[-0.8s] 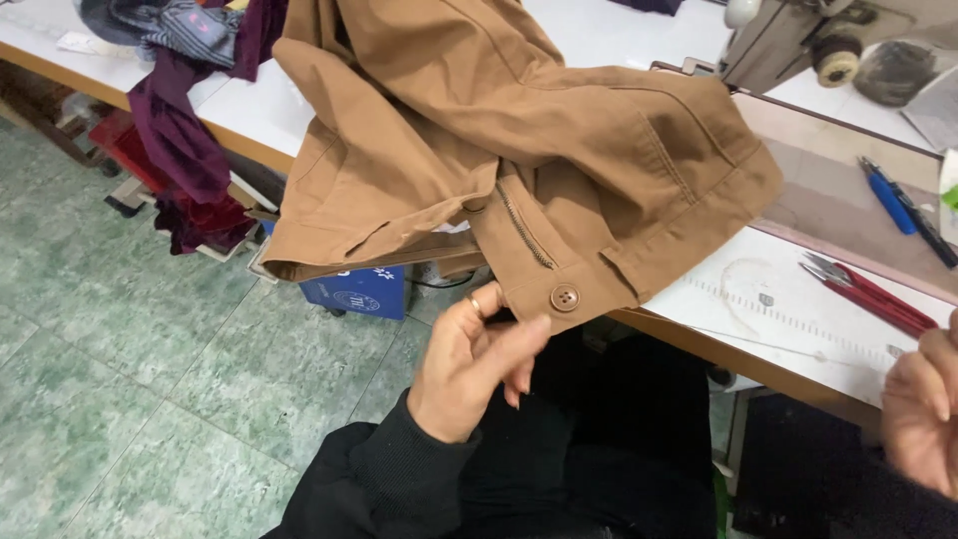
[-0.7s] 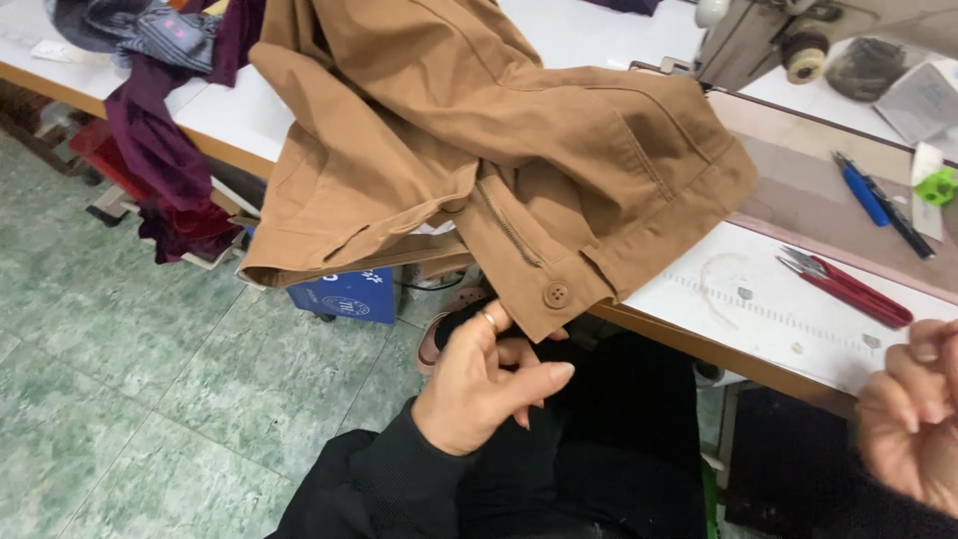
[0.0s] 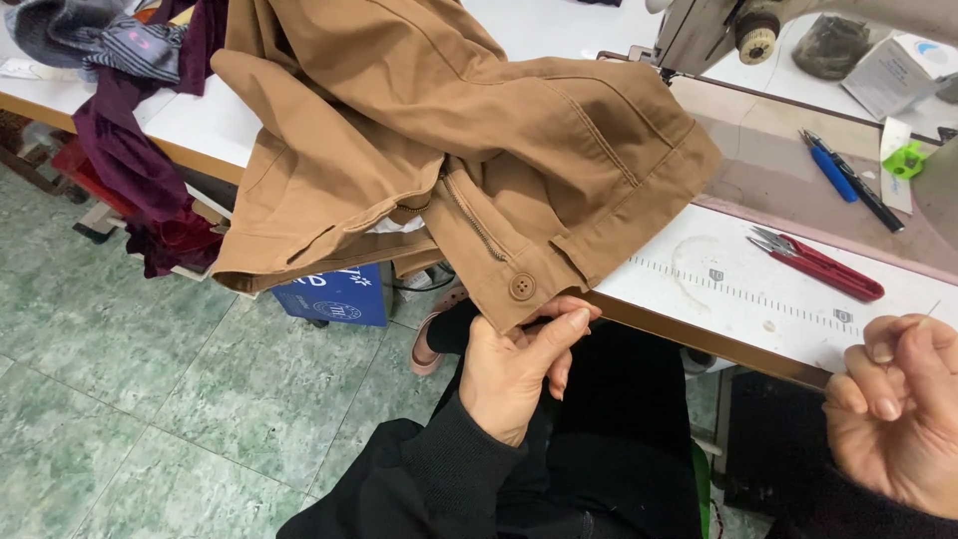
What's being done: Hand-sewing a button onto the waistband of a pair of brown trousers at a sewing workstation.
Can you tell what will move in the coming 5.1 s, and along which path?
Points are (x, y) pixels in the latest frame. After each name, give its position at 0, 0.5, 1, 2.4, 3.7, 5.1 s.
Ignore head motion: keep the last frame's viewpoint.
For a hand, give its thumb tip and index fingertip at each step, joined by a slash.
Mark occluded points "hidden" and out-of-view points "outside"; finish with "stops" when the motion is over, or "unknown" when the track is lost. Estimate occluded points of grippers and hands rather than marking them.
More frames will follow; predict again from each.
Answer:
sewing needle with thread: (931, 311) (919, 326) (905, 342) hidden hidden hidden
left hand: (582, 310)/(588, 315) (597, 331)/(609, 319) (592, 323)/(602, 328) (488, 295)/(487, 307) (489, 297)/(476, 320) (498, 297)/(488, 317)
right hand: (914, 332)/(906, 340) (930, 335)/(922, 342) (947, 339)/outside (877, 330)/(871, 300) (768, 279)/(772, 286) (529, 307)/(523, 289)

